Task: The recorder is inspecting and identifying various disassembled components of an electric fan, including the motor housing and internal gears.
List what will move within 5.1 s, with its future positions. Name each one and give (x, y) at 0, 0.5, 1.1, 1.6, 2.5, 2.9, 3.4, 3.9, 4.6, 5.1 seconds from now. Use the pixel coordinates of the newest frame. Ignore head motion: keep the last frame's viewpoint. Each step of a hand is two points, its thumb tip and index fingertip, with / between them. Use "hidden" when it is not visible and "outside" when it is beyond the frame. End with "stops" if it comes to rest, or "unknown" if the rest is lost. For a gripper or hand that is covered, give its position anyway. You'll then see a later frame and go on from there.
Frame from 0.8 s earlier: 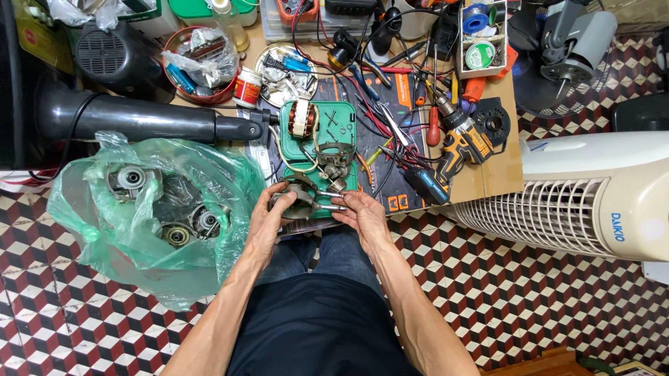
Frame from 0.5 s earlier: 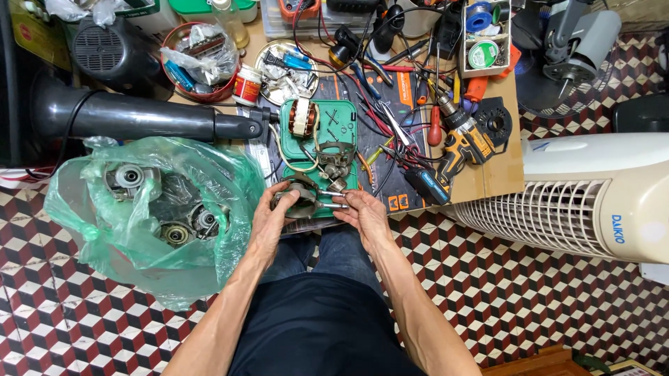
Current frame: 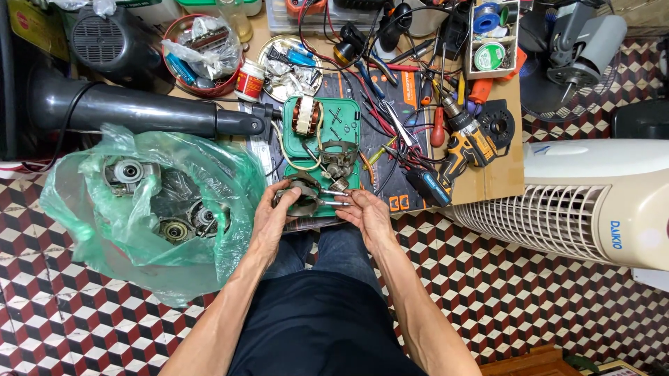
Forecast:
metal fan motor housing with shaft: (300, 200) (300, 199) (300, 199) (301, 198) (302, 199) (301, 199) (300, 198) (301, 198) (250, 206) (259, 209)
left hand: (294, 191)/(291, 182) (294, 191)/(290, 182) (293, 191)/(290, 182) (294, 190)/(290, 181) (296, 191)/(292, 183) (294, 190)/(290, 182) (293, 189)/(290, 182) (293, 189)/(289, 181) (231, 197)/(243, 187) (243, 203)/(247, 191)
right hand: (357, 191)/(347, 192) (357, 191)/(346, 192) (357, 191)/(347, 192) (358, 191)/(347, 192) (355, 192)/(347, 193) (353, 193)/(348, 195) (358, 190)/(348, 193) (359, 190)/(348, 193) (355, 193)/(348, 194) (348, 201)/(346, 199)

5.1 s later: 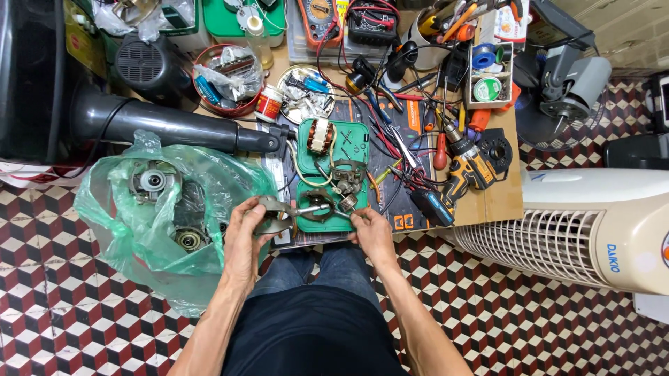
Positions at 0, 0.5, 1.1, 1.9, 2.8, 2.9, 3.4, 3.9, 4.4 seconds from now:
metal fan motor housing with shaft: (272, 216) (281, 212) (299, 228) (292, 227) (268, 218) (257, 219) (179, 262) (54, 347) outside
left hand: (258, 209)/(261, 199) (272, 218)/(267, 191) (274, 207)/(301, 202) (271, 202)/(295, 207) (240, 207)/(260, 205) (224, 211)/(252, 211) (122, 279)/(152, 258) outside/(25, 349) outside
right hand: (354, 214)/(352, 213) (354, 216)/(348, 207) (358, 226)/(353, 213) (358, 220)/(354, 203) (342, 195)/(336, 191) (331, 190)/(325, 187) (227, 191)/(221, 189) (30, 265)/(30, 267) outside

